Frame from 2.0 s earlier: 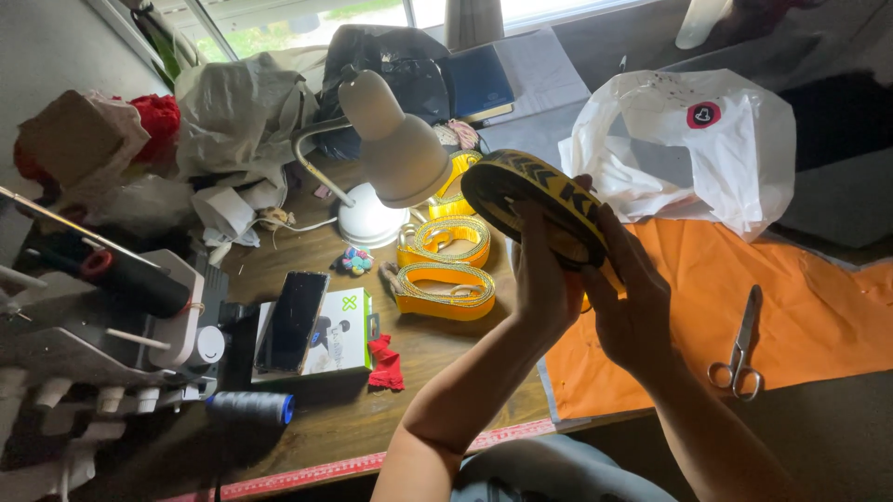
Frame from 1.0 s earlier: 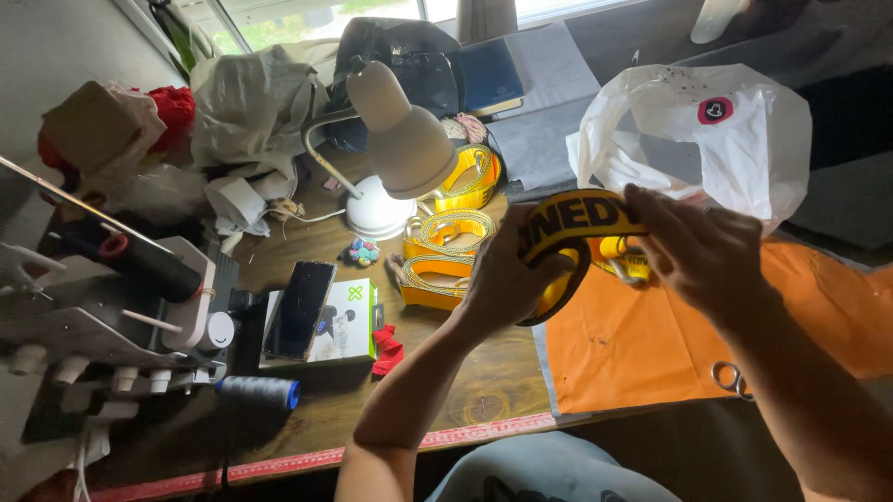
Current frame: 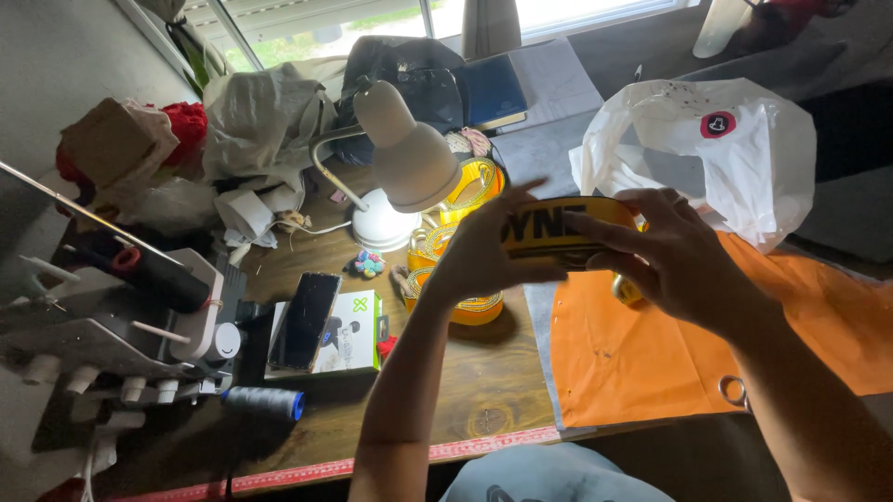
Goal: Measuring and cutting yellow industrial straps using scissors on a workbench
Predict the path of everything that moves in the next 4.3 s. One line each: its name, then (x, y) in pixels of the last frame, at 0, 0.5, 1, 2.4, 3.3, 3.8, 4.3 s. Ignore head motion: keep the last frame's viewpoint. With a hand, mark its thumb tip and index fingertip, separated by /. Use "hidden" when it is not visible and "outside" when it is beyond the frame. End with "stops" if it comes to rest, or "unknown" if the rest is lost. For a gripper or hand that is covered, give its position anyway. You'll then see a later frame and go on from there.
coiled yellow strap with hooks: (561, 231) (599, 175) (582, 140) (472, 249) (485, 385) (468, 365) (422, 372)
left hand: (550, 271)/(537, 182) (606, 190)/(568, 135) (529, 117)/(553, 123) (422, 237)/(438, 220) (491, 425)/(472, 361) (474, 391)/(462, 346) (492, 373)/(490, 345)
right hand: (601, 260)/(576, 219) (629, 211)/(660, 140) (584, 230)/(647, 162) (497, 315)/(518, 241) (467, 387)/(458, 374) (494, 394)/(493, 342) (494, 364)/(496, 363)

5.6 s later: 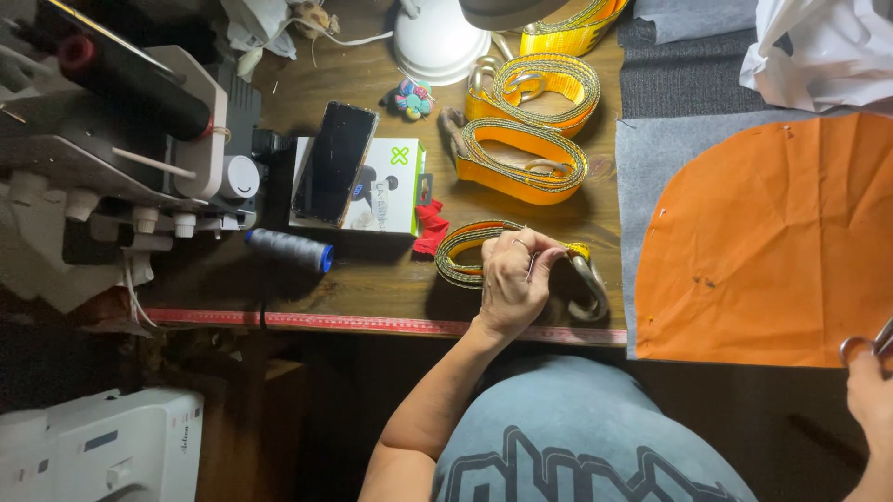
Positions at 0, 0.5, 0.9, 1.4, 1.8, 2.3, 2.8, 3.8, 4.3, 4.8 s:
coiled yellow strap with hooks: (488, 254) (490, 252) (489, 250) (487, 249) (500, 247) (495, 250) (496, 253) (507, 255) (507, 255) (565, 239)
metal scissors: (876, 343) (853, 338) (673, 300) (671, 291) (675, 342) (625, 348) (609, 345) (669, 342) (768, 246) (824, 261)
left hand: (560, 251)/(554, 252) (569, 233)/(566, 237) (566, 230)/(565, 237) (567, 231)/(563, 236) (556, 276)/(548, 277) (552, 285)/(544, 287) (548, 288)/(542, 294) (507, 325)/(506, 328) (489, 326)/(495, 227) (550, 264)/(525, 213)
right hand: (852, 340)/(863, 360) (821, 386)/(847, 346) (679, 350)/(665, 302) (669, 338)/(646, 296) (678, 376)/(655, 348) (616, 370)/(614, 352) (607, 367)/(604, 350) (672, 382)/(663, 339) (725, 304)/(747, 265) (574, 294)/(601, 248)

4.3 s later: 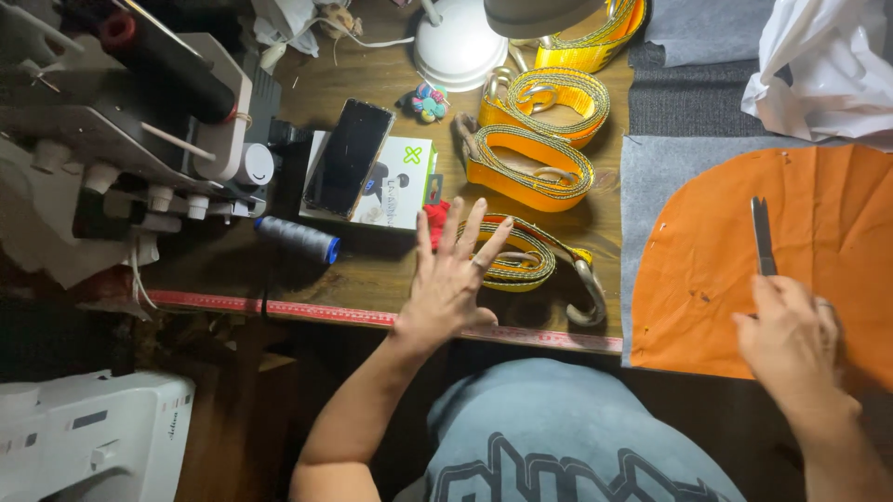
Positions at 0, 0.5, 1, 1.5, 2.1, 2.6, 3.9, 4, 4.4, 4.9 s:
coiled yellow strap with hooks: (516, 255) (572, 242) (811, 205) outside outside (876, 36) hidden hidden hidden hidden
pair of coiled yellow straps: (537, 138) (537, 138) (537, 138) (537, 138) (537, 138) (537, 138) (518, 145) (516, 149) (509, 174) (524, 203)
white plastic bag with red logo: (823, 70) (823, 70) (823, 70) outside outside outside (820, 48) stops
left hand: (491, 326)/(505, 227) (555, 267)/(535, 215) (771, 256)/(803, 154) outside outside (874, 82)/outside (486, 197)/(442, 78) (481, 201)/(448, 75) (474, 205)/(448, 85) (498, 186)/(480, 114)
right hand: (722, 318)/(744, 282) (578, 296)/(606, 253) (785, 199)/(856, 183) outside outside outside (509, 192)/(528, 66) (510, 195)/(528, 76) (479, 213)/(509, 102) (503, 213)/(541, 122)

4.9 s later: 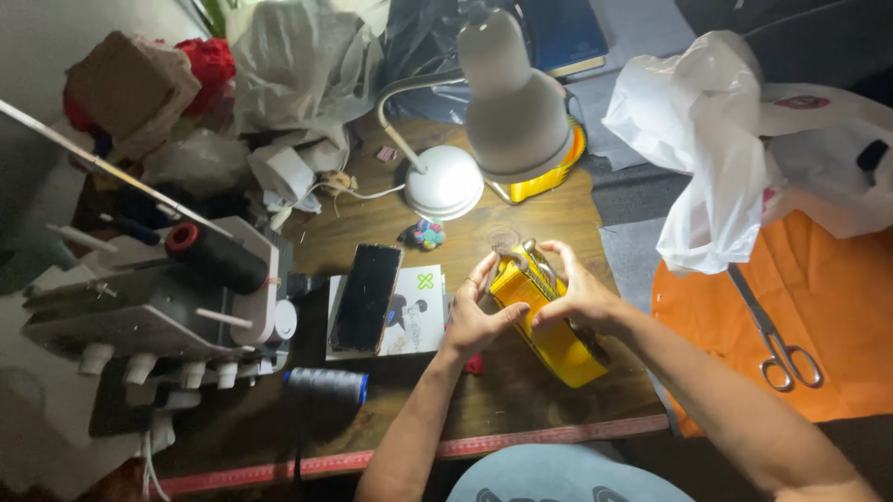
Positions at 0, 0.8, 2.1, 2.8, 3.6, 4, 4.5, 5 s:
pair of coiled yellow straps: (547, 314) outside (701, 161) hidden hidden hidden hidden hidden
coiled yellow strap with hooks: (550, 170) (550, 170) (550, 170) (550, 170) (524, 191) (628, 226) (787, 333) (784, 391)
white plastic bag with red logo: (739, 151) (739, 151) (750, 147) (717, 178) (714, 168) (745, 166) stops
left hand: (533, 309)/(497, 251) (804, 202)/(777, 164) (865, 219)/(831, 192) (777, 325)/(752, 337) (704, 311)/(698, 316) (619, 293)/(608, 270) (756, 294)/(737, 235) (804, 342)/(765, 340)
right hand: (536, 328)/(544, 245) outside (747, 124)/(756, 108) (680, 133)/(679, 118) (552, 194)/(537, 163) (647, 247)/(631, 211) (797, 372)/(785, 347) (782, 430)/(795, 373)

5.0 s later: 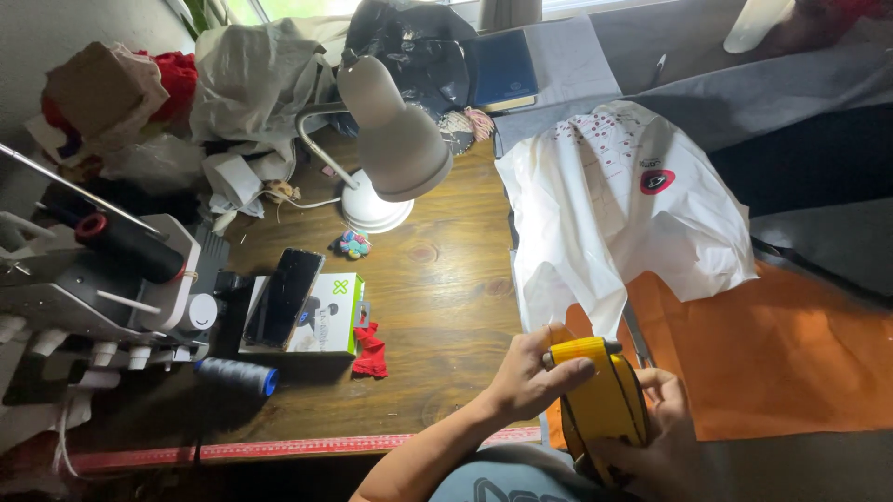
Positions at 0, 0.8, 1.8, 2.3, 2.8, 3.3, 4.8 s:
coiled yellow strap with hooks: (597, 407) (616, 424) (605, 206) hidden hidden hidden hidden
white plastic bag with red logo: (628, 209) (622, 208) (625, 192) (616, 209) (590, 180) (584, 194) (580, 183)
left hand: (588, 359)/(571, 357) (597, 315)/(588, 320) (624, 344)/(615, 250) (539, 289)/(538, 307) (617, 256)/(608, 233) (639, 247)/(613, 155) (627, 202)/(622, 218)
right hand: (593, 443)/(619, 392) (624, 445)/(592, 419) (554, 180)/(570, 175) (692, 247)/(738, 201) (702, 189)/(700, 173) (565, 271)/(561, 250) (626, 215)/(647, 203)

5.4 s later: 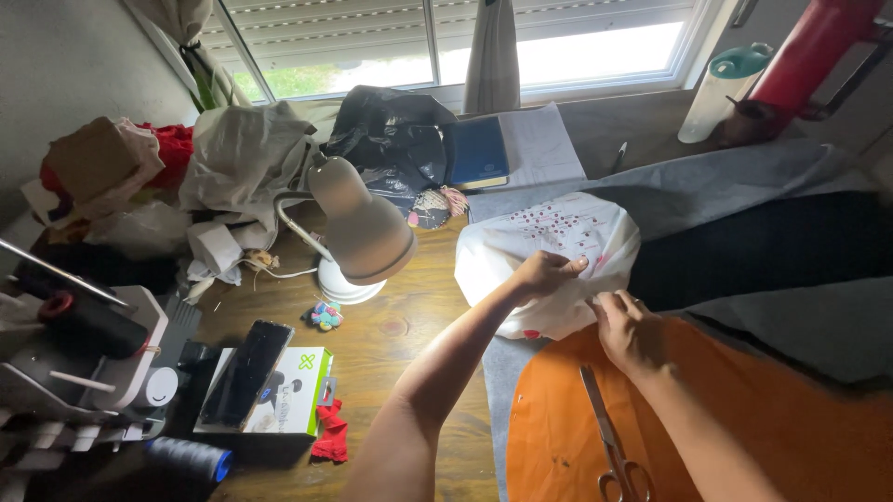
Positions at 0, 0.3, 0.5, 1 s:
left hand: (584, 262)/(577, 276) (594, 280)/(589, 302) (572, 261)/(562, 268) (534, 260)/(536, 240)
right hand: (590, 301)/(600, 302) (593, 299)/(602, 297) (598, 305)/(610, 308) (619, 321)/(622, 325)

